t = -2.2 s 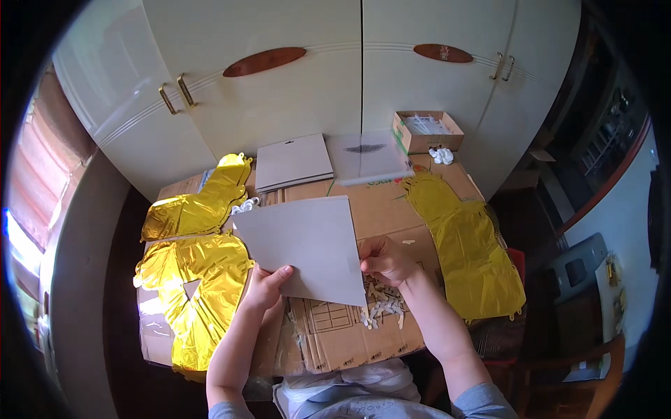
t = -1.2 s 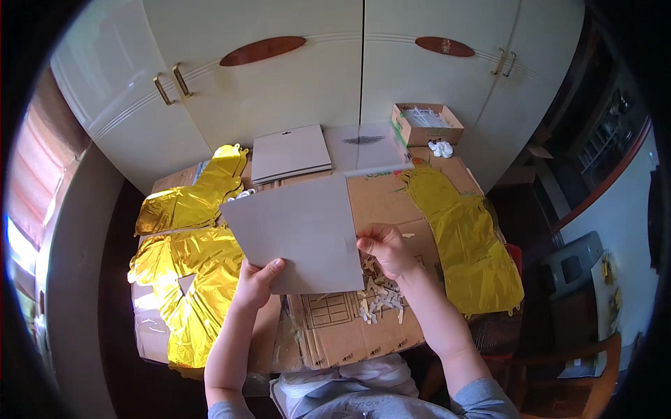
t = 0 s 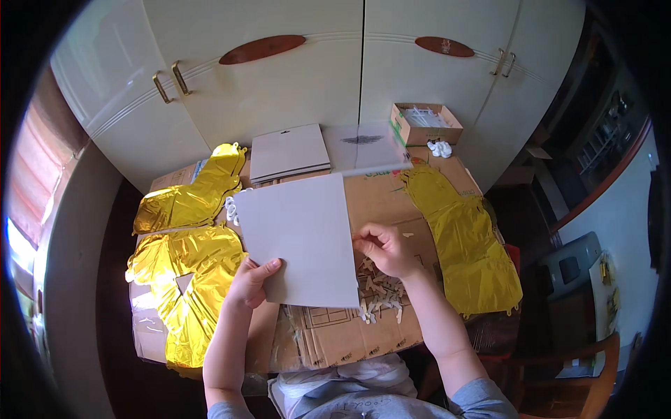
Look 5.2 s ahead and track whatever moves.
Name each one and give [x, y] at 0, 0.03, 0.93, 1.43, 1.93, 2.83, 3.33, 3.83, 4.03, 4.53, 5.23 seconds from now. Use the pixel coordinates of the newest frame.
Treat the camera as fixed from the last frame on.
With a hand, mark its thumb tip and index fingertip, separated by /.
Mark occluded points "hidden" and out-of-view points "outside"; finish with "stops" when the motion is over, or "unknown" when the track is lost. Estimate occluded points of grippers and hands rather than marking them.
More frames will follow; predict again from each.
grey cardboard sheets: [300, 241] [299, 239] [280, 223] [290, 233] [272, 223] [270, 216] [278, 219] [288, 228] [290, 230] [295, 233] [298, 234]
left hand: [280, 260]/[282, 249] [278, 259]/[279, 247] [264, 251]/[265, 241] [282, 259]/[278, 251] [268, 261]/[265, 243] [267, 256]/[263, 242] [271, 255]/[269, 242] [275, 254]/[275, 244] [275, 255]/[278, 245] [279, 258]/[283, 248] [281, 260]/[286, 249]
right hand: [357, 246]/[355, 244] [359, 241]/[357, 238] [352, 252]/[351, 249] [351, 251]/[351, 244] [353, 260]/[346, 256] [351, 248]/[347, 244] [354, 244]/[351, 242] [351, 249]/[348, 245] [351, 252]/[348, 248] [353, 255]/[354, 255] [357, 255]/[355, 256]

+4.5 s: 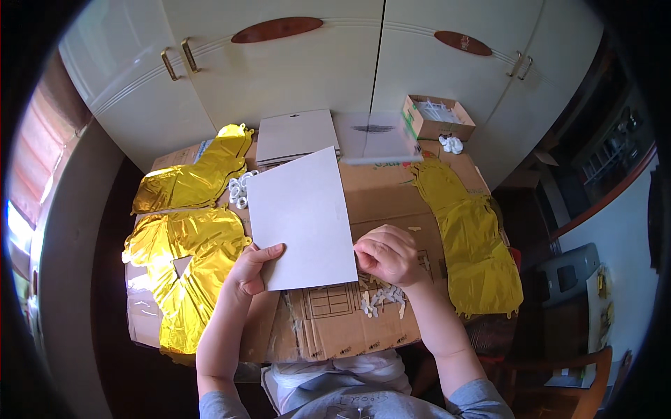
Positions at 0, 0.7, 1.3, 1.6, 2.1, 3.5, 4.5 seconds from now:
grey cardboard sheets: [301, 220] [304, 221] [302, 220] [301, 221] [288, 208] [311, 235] [313, 226]
left hand: [282, 245]/[286, 235] [284, 247]/[289, 236] [282, 248]/[284, 235] [282, 250]/[284, 235] [274, 247]/[272, 230] [295, 261]/[296, 249] [298, 263]/[298, 252]
right hand: [360, 246]/[362, 246] [364, 247]/[363, 247] [364, 247]/[361, 249] [372, 244]/[374, 246] [360, 243]/[363, 238] [369, 245]/[367, 243] [368, 227]/[373, 223]

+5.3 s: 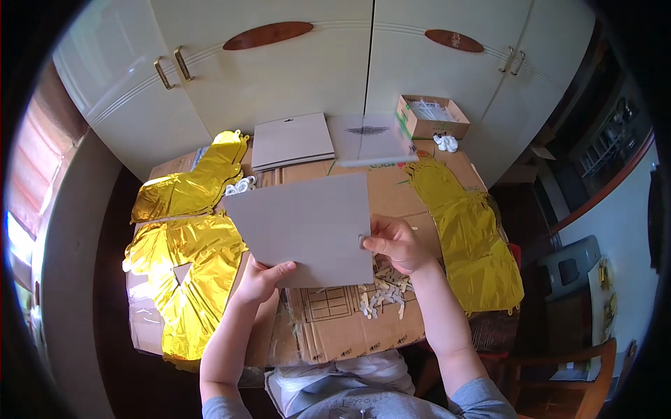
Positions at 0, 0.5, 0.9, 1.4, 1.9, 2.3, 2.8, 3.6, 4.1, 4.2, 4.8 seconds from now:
grey cardboard sheets: [306, 230] [311, 233] [309, 233] [309, 231] [311, 231] [304, 230] [306, 229] [312, 232] [307, 226] [305, 225] [299, 219]
left hand: [293, 267]/[292, 248] [298, 269]/[297, 258] [296, 270]/[295, 250] [294, 266]/[294, 242] [297, 268]/[296, 248] [293, 266]/[292, 251] [295, 265]/[293, 243] [297, 268]/[295, 243] [296, 262]/[295, 246] [296, 262]/[294, 246] [291, 254]/[289, 240]
right hand: [365, 244]/[364, 241] [366, 230]/[376, 229] [367, 243]/[366, 238] [368, 240]/[354, 230] [372, 233]/[354, 228] [380, 231]/[359, 224] [370, 235]/[360, 230] [371, 237]/[367, 230] [358, 239]/[367, 218] [354, 240]/[366, 222] [364, 225]/[370, 223]

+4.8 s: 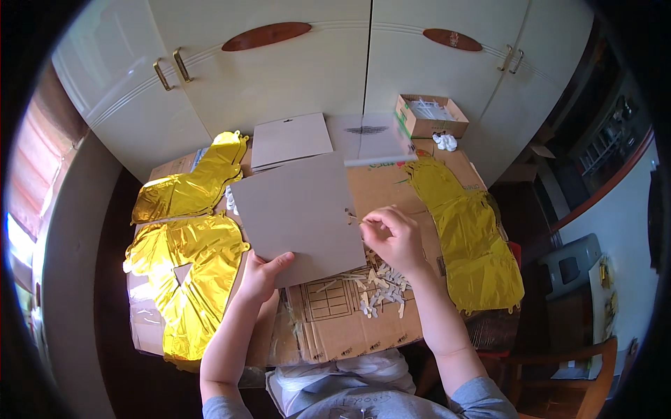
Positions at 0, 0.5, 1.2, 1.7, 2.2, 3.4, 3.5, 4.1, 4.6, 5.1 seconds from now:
grey cardboard sheets: [299, 218] [303, 221] [304, 234] [309, 217] [276, 119] [293, 137] stops
pile of cardboard scraps: [382, 287] [382, 287] [382, 287] [382, 287] [382, 287] [382, 287] [382, 287] [388, 291] [392, 305] [375, 308]
left hand: [292, 253]/[289, 239] [294, 257]/[291, 242] [288, 252]/[288, 243] [260, 245]/[261, 237] [240, 152]/[237, 162] [293, 140]/[299, 160] [291, 141]/[298, 160] [349, 242]/[341, 217] [334, 281]/[326, 252] [329, 314]/[341, 300]
right hand: [364, 224]/[371, 222] [363, 225]/[369, 225] [356, 228]/[352, 222] [374, 214]/[370, 205] [384, 200]/[396, 180] [373, 209]/[383, 188] [370, 210]/[380, 188] [386, 241]/[391, 217] [396, 323]/[417, 268] [376, 317]/[387, 262]

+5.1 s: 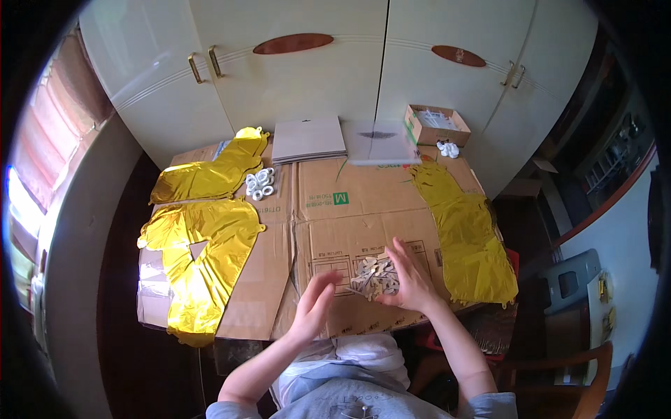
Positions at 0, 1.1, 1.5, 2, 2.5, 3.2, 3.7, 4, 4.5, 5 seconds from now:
pile of cardboard scraps: [374, 277] hidden hidden [335, 349] [347, 347] [346, 353] [347, 349] [347, 350] [296, 366] hidden
left hand: [332, 290]/[343, 280] [339, 331]/[347, 327] [339, 336]/[352, 332] [339, 332]/[353, 328] [342, 327]/[360, 326] [340, 330]/[362, 328] [341, 326]/[368, 326] [342, 329]/[366, 330] [299, 345]/[317, 336] [227, 363]/[227, 371]
right hand: [374, 300]/[386, 247] [339, 354]/[329, 346] [338, 360]/[327, 351] [345, 342]/[341, 326] [352, 316]/[349, 295] [352, 339]/[336, 335] [373, 203]/[376, 185] [350, 332]/[333, 327] [371, 317]/[347, 316] [351, 336]/[337, 327]

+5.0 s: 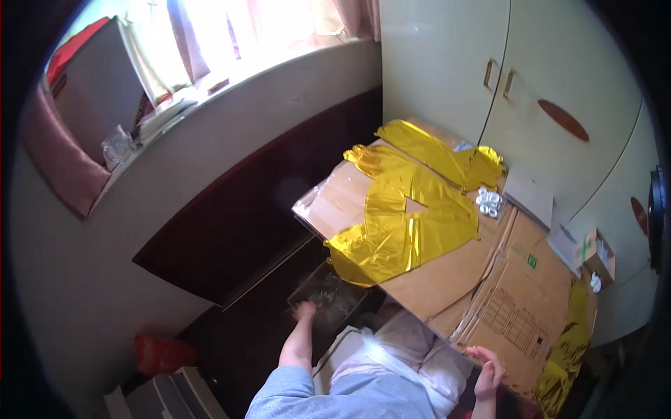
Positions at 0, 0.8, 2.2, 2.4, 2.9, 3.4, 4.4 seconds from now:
stack of clear printed plastic bags: [166, 113] [159, 109] [177, 99] [174, 100] [175, 100] [140, 85] [551, 307]
left hand: [310, 298]/[300, 302] [174, 123]/[173, 120] [179, 110]/[174, 102] [172, 109]/[171, 99] [165, 104]/[162, 104] [117, 102]/[115, 106] [502, 279]/[501, 284]
right hand: [490, 362]/[479, 349] [408, 303]/[409, 285] unknown

